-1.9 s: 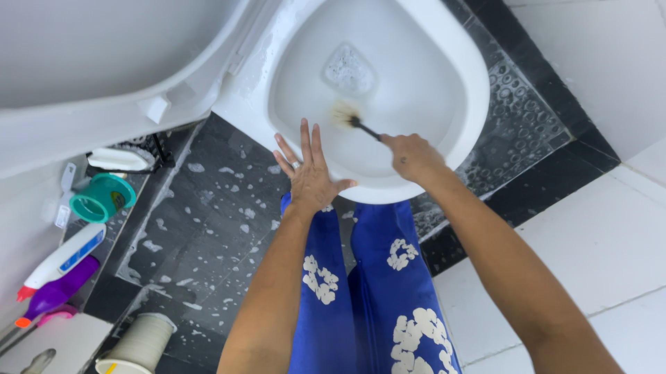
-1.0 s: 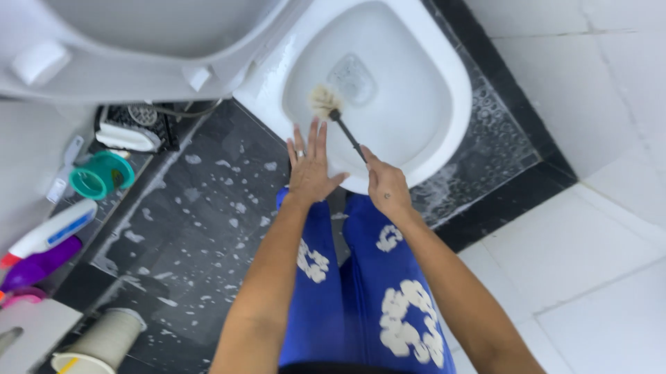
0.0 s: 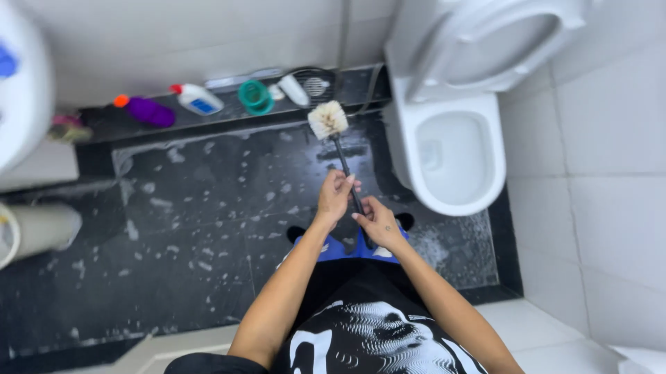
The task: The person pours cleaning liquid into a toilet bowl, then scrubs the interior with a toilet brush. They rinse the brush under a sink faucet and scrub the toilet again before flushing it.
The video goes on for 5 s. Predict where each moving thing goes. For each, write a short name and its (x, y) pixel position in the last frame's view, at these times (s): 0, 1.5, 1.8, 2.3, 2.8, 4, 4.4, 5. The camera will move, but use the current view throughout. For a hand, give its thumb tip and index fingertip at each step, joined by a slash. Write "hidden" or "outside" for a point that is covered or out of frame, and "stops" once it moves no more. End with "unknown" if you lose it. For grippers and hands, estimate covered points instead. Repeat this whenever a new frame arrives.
toilet brush with black handle: (340, 154) (174, 134) (181, 130) (148, 131) (134, 134) (113, 122) (93, 146) (110, 131)
left hand: (353, 177)/(351, 179) (182, 138)/(182, 145) (68, 110)/(56, 98) (74, 29)/(69, 8) outside outside outside outside
right hand: (356, 214)/(362, 202) (254, 130)/(246, 124) (241, 126)/(236, 117) (202, 147)/(207, 135) (188, 150)/(193, 139) (170, 141)/(171, 128) (154, 157)/(155, 144) (167, 149)/(169, 137)

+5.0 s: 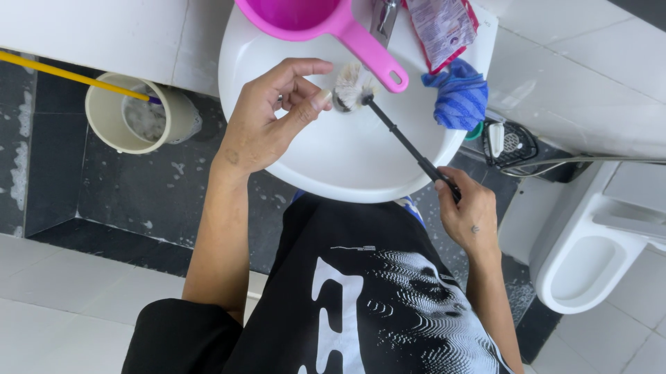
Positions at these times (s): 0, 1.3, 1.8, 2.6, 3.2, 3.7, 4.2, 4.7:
toilet brush with black handle: (391, 126) (485, 150) (512, 156) outside (554, 206) (581, 216) (625, 138) (625, 138)
left hand: (329, 104)/(332, 70) (422, 10)/outside outside (499, 62)/(531, 57) (506, 281)/(517, 270) (492, 236)/(498, 225) (478, 222)/(479, 211) (399, 243)/(404, 231)
right hand: (440, 183)/(442, 170) (444, 202)/(448, 186) (449, 200)/(452, 185) (539, 330)/(543, 314) (495, 195)/(490, 189) (506, 199)/(500, 194) (511, 212)/(511, 201) (408, 228)/(405, 219)

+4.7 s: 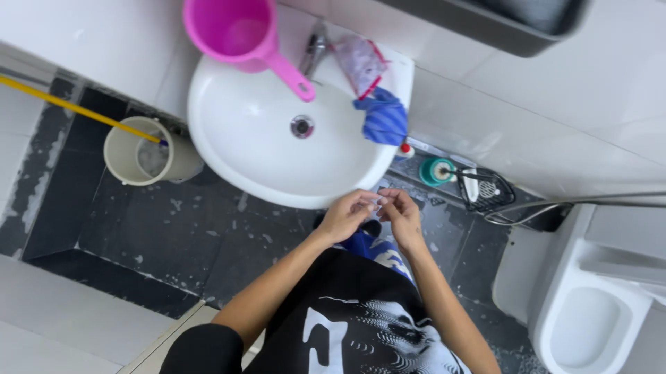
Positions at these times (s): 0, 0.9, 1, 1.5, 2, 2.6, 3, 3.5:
left hand: (372, 208)/(377, 199) (466, 257)/(474, 259) (487, 280)/(499, 283) outside outside outside outside outside
right hand: (383, 200)/(380, 193) (489, 302)/(491, 295) (508, 325)/(510, 317) (653, 336)/(639, 312) outside outside outside outside

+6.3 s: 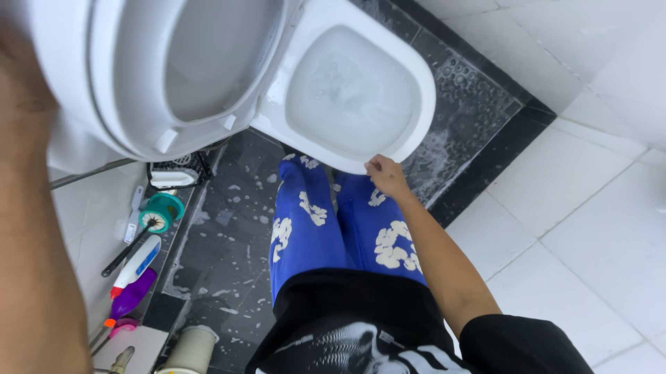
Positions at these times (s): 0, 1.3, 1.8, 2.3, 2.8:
right hand: (367, 164)/(370, 168) (409, 187)/(407, 185) (408, 188)/(407, 185) (406, 188)/(405, 184) (402, 182)/(402, 179)

